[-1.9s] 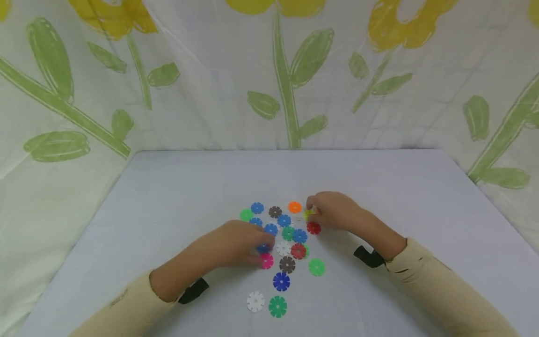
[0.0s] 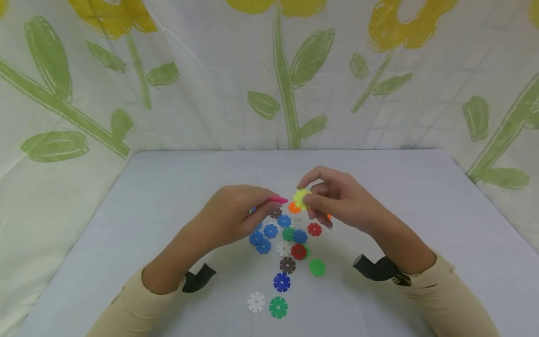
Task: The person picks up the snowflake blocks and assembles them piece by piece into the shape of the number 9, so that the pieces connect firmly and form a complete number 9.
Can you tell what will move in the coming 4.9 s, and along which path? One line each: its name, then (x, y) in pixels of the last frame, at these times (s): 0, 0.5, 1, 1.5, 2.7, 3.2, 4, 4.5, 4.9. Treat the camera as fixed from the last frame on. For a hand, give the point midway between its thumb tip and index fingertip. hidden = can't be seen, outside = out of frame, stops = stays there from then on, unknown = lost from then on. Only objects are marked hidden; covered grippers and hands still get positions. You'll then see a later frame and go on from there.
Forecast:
pink snowflake block: (279, 200) (282, 203) (283, 207) (283, 208) (268, 219) (263, 207) (262, 210) (262, 211) (266, 211)
yellow snowflake block: (302, 198) (299, 201) (297, 206) (296, 206) (283, 217) (277, 209) (277, 209) (278, 209) (282, 210)
dark blue snowflake block: (281, 282) (281, 282) (281, 282) (281, 282) (281, 282) (281, 282) (290, 241) (300, 206) (301, 203)
left hand: (277, 210) (281, 211) (276, 210) (277, 211) (283, 223) (276, 215) (276, 214) (278, 215) (281, 215)
right hand: (299, 197) (297, 201) (295, 206) (294, 208) (284, 213) (279, 260) (284, 250) (296, 214) (296, 216)

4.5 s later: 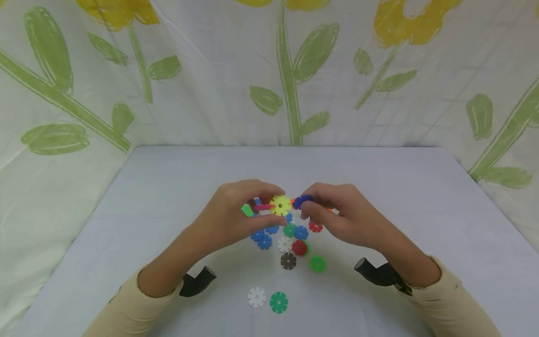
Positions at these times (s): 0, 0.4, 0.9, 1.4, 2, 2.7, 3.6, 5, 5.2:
pink snowflake block: (264, 207) (268, 207) (269, 210) (269, 211) (266, 203) (263, 227) (278, 220) (275, 264) (274, 263)
yellow snowflake block: (280, 205) (284, 206) (286, 207) (286, 209) (282, 207) (269, 219) (274, 210) (281, 246) (281, 246)
dark blue snowflake block: (302, 202) (303, 200) (304, 202) (304, 205) (299, 203) (277, 204) (272, 195) (292, 230) (290, 228)
red snowflake block: (315, 226) (315, 226) (315, 226) (315, 226) (315, 226) (315, 226) (317, 228) (306, 216) (306, 219)
left hand: (280, 211) (284, 212) (285, 211) (286, 214) (286, 209) (273, 207) (267, 201) (281, 232) (279, 232)
right hand: (298, 211) (299, 212) (298, 214) (298, 218) (294, 214) (292, 211) (314, 228) (303, 222) (304, 224)

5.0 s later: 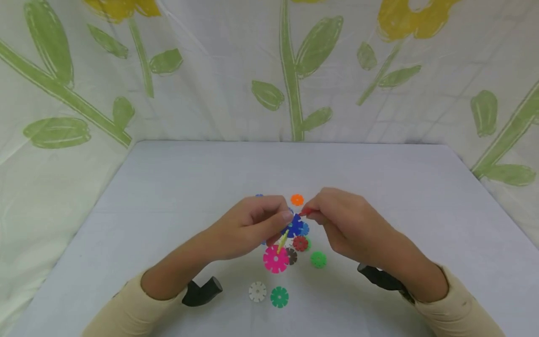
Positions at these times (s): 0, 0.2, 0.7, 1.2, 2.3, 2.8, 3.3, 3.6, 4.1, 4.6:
yellow snowflake block: (282, 242) (282, 241) (281, 242) (281, 238) (267, 224) (264, 221) (257, 214) (258, 217) (261, 220) (261, 221)
dark blue snowflake block: (293, 225) (292, 223) (292, 226) (291, 224) (278, 225) (275, 220) (268, 210) stops
red snowflake block: (307, 212) (308, 214) (302, 221) (301, 218) (292, 229) (289, 223) (285, 214) stops
red snowflake block: (301, 242) (301, 242) (301, 242) (301, 242) hidden (305, 229) (308, 213) (305, 214) (304, 217) (302, 218)
left hand: (282, 227) (281, 227) (282, 229) (283, 224) (293, 234) (291, 228) (288, 220) (288, 221) stops
right hand: (304, 217) (305, 220) (302, 223) (301, 225) (293, 244) (294, 238) (304, 220) (299, 226) (302, 232) (300, 232)

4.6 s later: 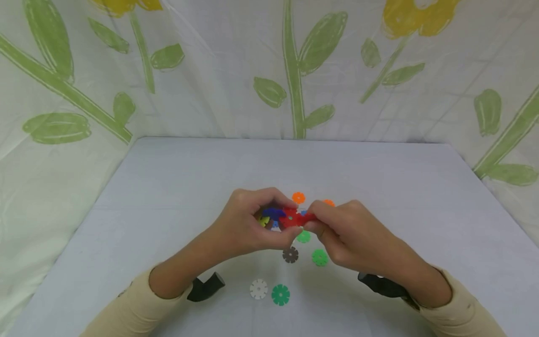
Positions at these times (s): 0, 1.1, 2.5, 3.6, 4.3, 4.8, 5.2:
pink snowflake block: hidden hidden (283, 259) (285, 284) (266, 263) (250, 238) (248, 234)
yellow snowflake block: (264, 220) hidden (275, 247) (278, 270) (263, 250) (247, 231) (245, 229)
dark blue snowflake block: (274, 213) (264, 205) (268, 232) (270, 252) (262, 234) (255, 216) (250, 202)
red snowflake block: (290, 217) (279, 202) (273, 221) (277, 236) (269, 222) (265, 216) (262, 210)
red snowflake block: (306, 218) (293, 203) (280, 205) (286, 221) (282, 214) (272, 195) (269, 194)
brown snowflake block: (291, 255) (291, 255) (296, 213) (301, 216) (299, 212) (290, 197) (286, 197)
left hand: (293, 224) (290, 208) (276, 206) (279, 221) (283, 212) (283, 207) (280, 205)
right hand: (304, 232) (295, 209) (293, 222) (299, 220) (291, 219) (290, 202) (275, 203)

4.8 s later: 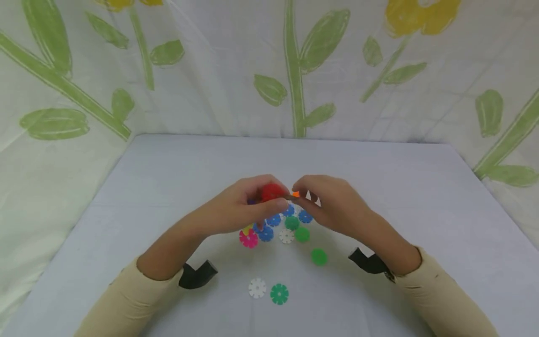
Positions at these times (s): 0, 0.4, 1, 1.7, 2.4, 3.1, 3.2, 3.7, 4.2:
pink snowflake block: (249, 238) (248, 233) (247, 226) (247, 217) (261, 222) (271, 226) (272, 226) (280, 228) (275, 218)
yellow snowflake block: (247, 230) (244, 228) hidden hidden hidden hidden hidden (270, 228) (265, 216)
dark blue snowflake block: (255, 215) (249, 201) (250, 201) (243, 189) (253, 199) (257, 212) (257, 213) (261, 223) (252, 210)
red snowflake block: (265, 215) (262, 210) (258, 203) (252, 185) hidden hidden hidden hidden (249, 202)
red snowflake block: (272, 194) (269, 193) (271, 195) (261, 178) (267, 188) (269, 196) (268, 195) (259, 195) (250, 195)
brown snowflake block: (290, 197) (287, 196) (287, 199) (279, 178) (286, 184) (287, 190) (286, 188) hidden hidden
brown snowflake block: hidden hidden hidden (304, 172) (304, 182) (304, 185) (303, 185) (289, 187) (264, 173)
left hand: (283, 206) (280, 204) (283, 204) (276, 184) (286, 189) (291, 194) (290, 192) (281, 192) (259, 172)
right hand: (290, 201) (275, 202) (269, 200) (293, 177) (292, 183) (290, 185) (290, 184) (283, 184) (283, 180)

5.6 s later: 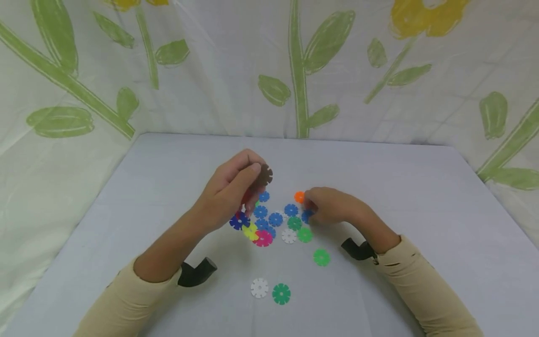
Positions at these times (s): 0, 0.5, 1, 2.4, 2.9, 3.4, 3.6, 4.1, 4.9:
pink snowflake block: (263, 239) (258, 244) (270, 250) (276, 256) (275, 258) (268, 239) (264, 232) (262, 236) (256, 218)
yellow snowflake block: (251, 231) (246, 236) (260, 245) (265, 252) (263, 254) (255, 233) (251, 228) (250, 232) (249, 223)
dark blue snowflake block: (239, 221) (236, 224) (248, 234) (253, 242) (253, 243) (243, 223) (239, 221) (242, 225) hidden
red snowflake block: (243, 212) (237, 214) (248, 224) (254, 233) (254, 235) (242, 213) hidden hidden hidden
red snowflake block: (248, 199) (247, 200) (254, 209) hidden hidden (247, 201) hidden hidden hidden
brown snowflake block: (264, 175) (264, 177) (273, 183) (279, 192) (280, 195) (265, 176) (258, 172) (260, 184) hidden
light blue snowflake block: (307, 216) (307, 212) (297, 178) (294, 194) (291, 199) (277, 177) (271, 175) (277, 190) (274, 186)
light blue snowflake block: (291, 211) (291, 211) (291, 211) (291, 211) (291, 211) (291, 211) (291, 211) (295, 209) (293, 186)
left hand: (259, 175) (260, 178) (269, 183) (276, 192) (277, 193) (264, 177) (271, 177) (280, 196) (278, 191)
right hand: (307, 216) (305, 212) (292, 186) (287, 199) (287, 200) (292, 190) (289, 201) (290, 212) (286, 192)

